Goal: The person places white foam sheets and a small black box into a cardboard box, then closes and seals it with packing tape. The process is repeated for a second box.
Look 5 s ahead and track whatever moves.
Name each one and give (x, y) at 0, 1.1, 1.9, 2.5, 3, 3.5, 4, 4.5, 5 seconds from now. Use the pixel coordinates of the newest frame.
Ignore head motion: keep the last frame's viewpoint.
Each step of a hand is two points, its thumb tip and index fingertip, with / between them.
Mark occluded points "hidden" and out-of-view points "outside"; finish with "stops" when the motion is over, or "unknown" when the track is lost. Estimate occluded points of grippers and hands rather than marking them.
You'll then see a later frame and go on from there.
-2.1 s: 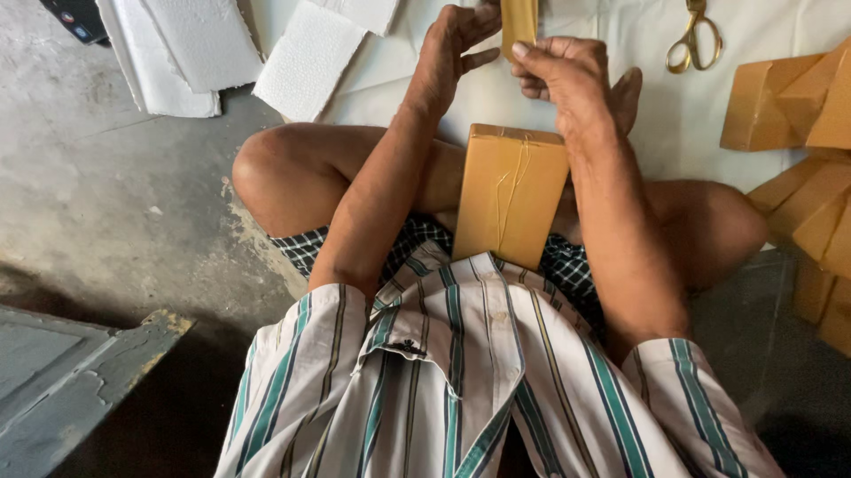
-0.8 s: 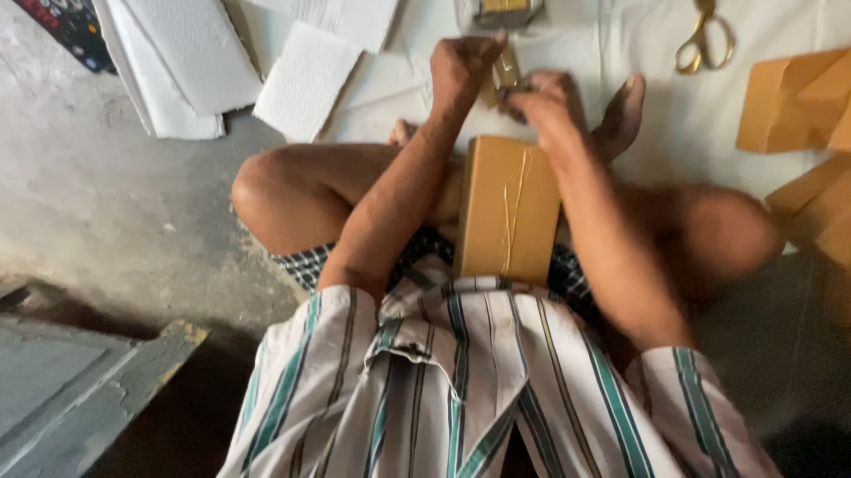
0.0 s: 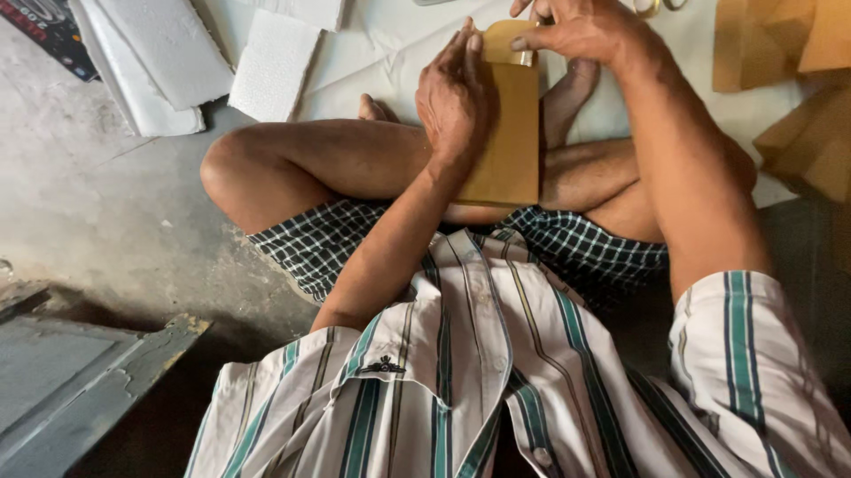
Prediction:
taped brown cardboard box: (500, 130) (506, 185) (496, 185) (503, 194) (492, 209) (491, 206) (498, 212) (501, 225) (477, 214)
strip of brown packing tape: (505, 42) (511, 109) (493, 117) (504, 113) (493, 142) (490, 142) (496, 154) hidden hidden
left hand: (473, 41)/(471, 25) (480, 123)/(477, 90) (460, 128)/(450, 96) (476, 125)/(415, 94) (478, 158)/(465, 138) (477, 152)/(476, 139) (474, 155)/(457, 109) (483, 178)/(447, 134) (483, 228)/(472, 146)
right hand: (515, 47)/(522, 6) (529, 111)/(545, 94) (512, 127)/(504, 49) (497, 132)/(520, 106) (500, 161)/(513, 140) (511, 141)/(508, 138) (514, 158)/(531, 153) (508, 167)/(518, 141) (527, 180)/(519, 163)

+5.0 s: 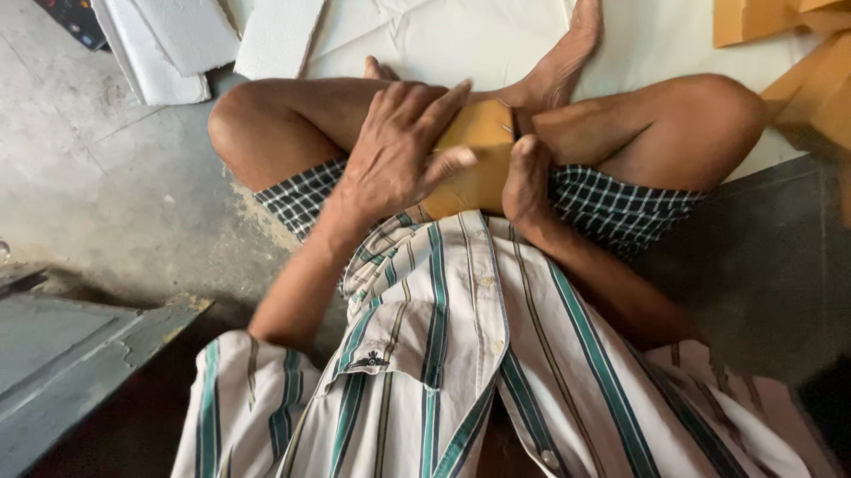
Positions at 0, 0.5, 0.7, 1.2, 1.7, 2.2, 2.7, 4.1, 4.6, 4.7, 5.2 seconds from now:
taped brown cardboard box: (465, 159) (470, 82) (490, 81) (493, 82) (489, 97) (490, 100) (534, 79) (482, 116) (480, 118) (478, 114) (700, 36)
left hand: (467, 164)/(458, 86) (393, 19)/outside (413, 39)/(417, 16) (410, 24)/(427, 43) (427, 34)/(410, 38) (416, 39)/(422, 61) (417, 125)/(386, 17) (412, 83)/(415, 71) (416, 84)/(415, 81) (417, 76)/(411, 80) (455, 39)/(459, 31)
right hand: (520, 135)/(513, 121) (577, 69)/(567, 16) (581, 21)/outside (572, 15)/outside (560, 18)/(541, 22) (434, 48)/outside outside/(602, 19) (548, 23)/outside (559, 28)/(538, 56) (555, 24)/(541, 38) (849, 37)/(823, 14)

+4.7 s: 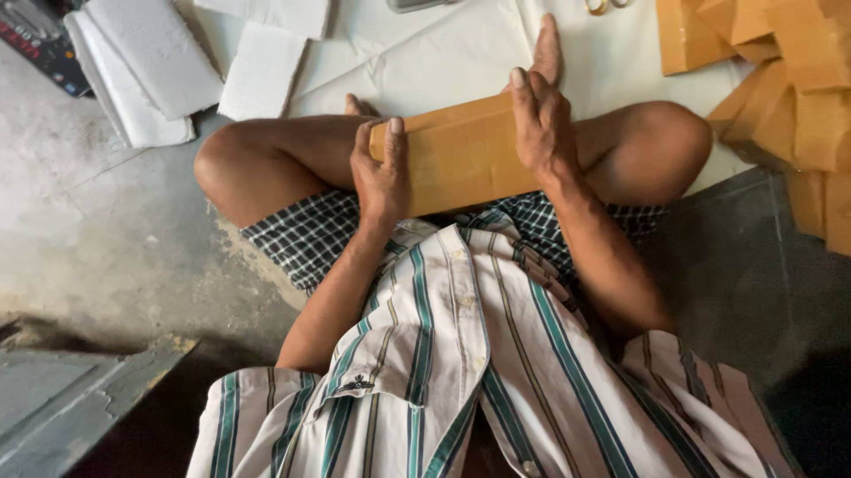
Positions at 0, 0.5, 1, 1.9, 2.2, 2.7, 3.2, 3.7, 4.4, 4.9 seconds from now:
taped brown cardboard box: (456, 154) (649, 84) outside outside outside outside outside outside outside hidden
brown cardboard box with flaps: hidden hidden hidden outside outside outside outside (412, 61) (421, 44) (421, 61)
left hand: (398, 122)/(393, 124) (433, 90)/(435, 81) (451, 123)/(450, 116) (474, 124)/(450, 133) (475, 110)/(450, 121) (474, 111)/(452, 116) (388, 36)/(409, 20) (344, 52)/(360, 61) (366, 57)/(362, 58) (356, 42)/(358, 76)
right hand: (521, 76)/(510, 86) (770, 87)/(749, 66) outside (512, 28)/(512, 20) outside outside (605, 50)/(603, 47) (537, 32)/(512, 24) (495, 48)/(510, 0) (498, 55)/(512, 16)

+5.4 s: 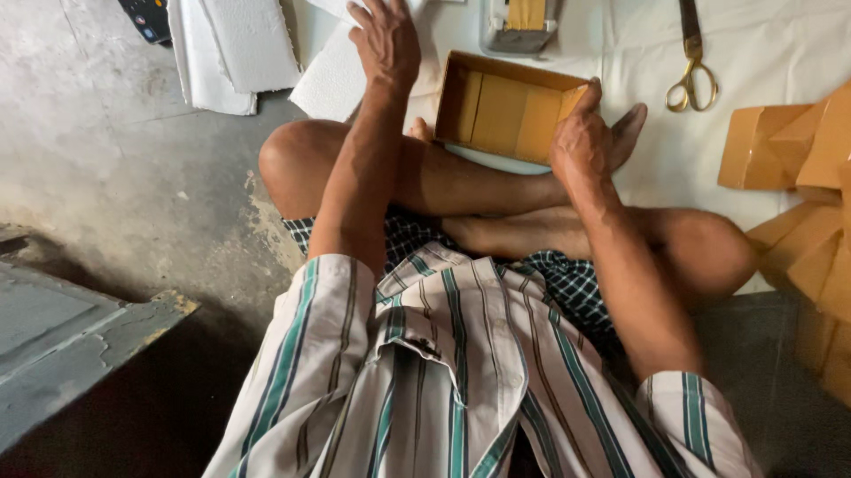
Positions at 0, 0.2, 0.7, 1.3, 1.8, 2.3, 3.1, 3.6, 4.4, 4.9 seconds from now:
brown cardboard box with flaps: (512, 110) (520, 110) (539, 120) (533, 123) (532, 120) (530, 120) (516, 117) (514, 119) (530, 119) (540, 134)
smooth white foam sheet: hidden hidden (472, 111) (514, 116) (510, 122) (516, 123) (507, 123) (507, 123) (507, 123) hidden
ribbed white foam sheet: (366, 7) (390, 6) (457, 3) stops
small black ULTRA box: hidden hidden hidden hidden hidden hidden hidden outside (466, 77) (559, 164)
left hand: (397, 27)/outside (351, 1)/outside (434, 118)/(430, 100) (498, 118)/(472, 111) (477, 127)/(496, 93) (509, 146)/(548, 122) (453, 27)/(455, 28) outside (422, 119)/(406, 106) (495, 179)/(490, 173)
right hand: (599, 112)/(600, 87) (579, 123)/(603, 88) (581, 125)/(613, 92) (582, 127)/(609, 92) (585, 123)/(611, 91) (586, 125)/(613, 90) (570, 110)/(586, 88) (570, 124)/(595, 84) (583, 111)/(604, 83) (489, 177)/(487, 121)

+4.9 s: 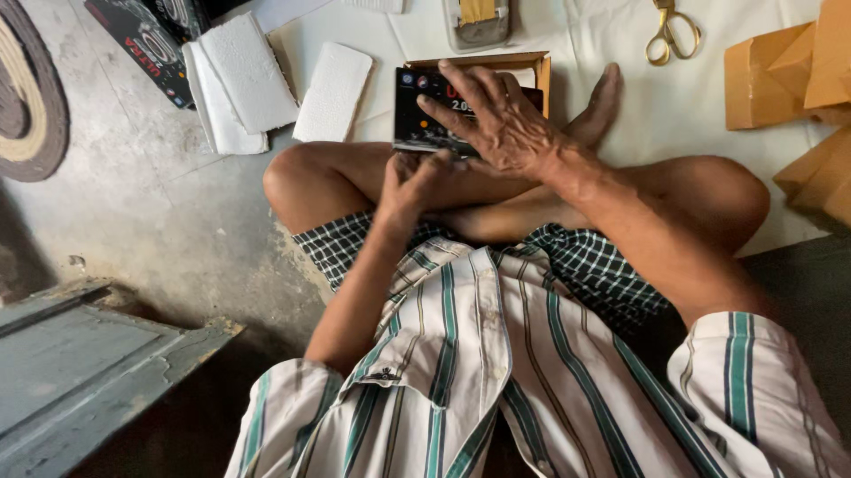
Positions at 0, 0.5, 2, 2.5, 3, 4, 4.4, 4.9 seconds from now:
brown cardboard box with flaps: (479, 98) (502, 80) (494, 76) (494, 76) (492, 62) (487, 58) (489, 55) (469, 66)
small black ULTRA box: (465, 112) (496, 96) (481, 78) (510, 86) (484, 80) (486, 75) (491, 74) (474, 79)
left hand: (443, 150)/(444, 147) (428, 97)/(418, 70) (462, 78)/(465, 45) (513, 125)/(542, 85) (491, 102)/(534, 82) (483, 99)/(522, 91) (468, 87)/(506, 97) (447, 98)/(497, 98)
right hand: (446, 152)/(420, 96) (487, 148)/(454, 84) (465, 130)/(463, 91) (569, 96)/(600, 67) (562, 86)/(572, 71) (552, 68)/(559, 52) (554, 65)/(561, 64) (541, 64)/(537, 63)

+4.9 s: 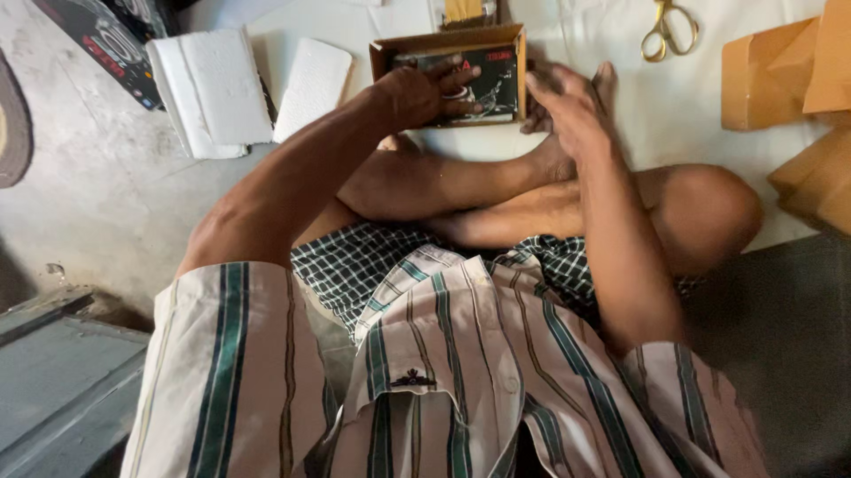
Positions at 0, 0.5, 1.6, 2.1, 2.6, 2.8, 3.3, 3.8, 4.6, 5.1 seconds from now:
brown cardboard box with flaps: (448, 78) (455, 73) (435, 54) (446, 69) (452, 72) (452, 75) (447, 84) (457, 83) (498, 93) (511, 200)
small black ULTRA box: (455, 86) (452, 74) hidden (452, 66) (452, 66) (452, 66) (452, 66) hidden hidden hidden
left hand: (426, 107)/(480, 107) (440, 105)/(486, 100) (463, 125)/(472, 94) (466, 120)/(467, 71) (469, 111)/(476, 71) (458, 114)/(470, 53) (460, 122)/(472, 75) (459, 131)/(459, 76) (469, 154)/(498, 56) (506, 201)/(440, 130)
right hand: (527, 76)/(523, 71) (505, 73)/(532, 50) (416, 65)/(402, 63) (488, 102)/(510, 66) (501, 97)/(521, 73) (491, 91)/(536, 56) (498, 85)/(509, 24) (498, 119)/(493, 68) (512, 135)/(514, 120) (506, 209)/(528, 158)

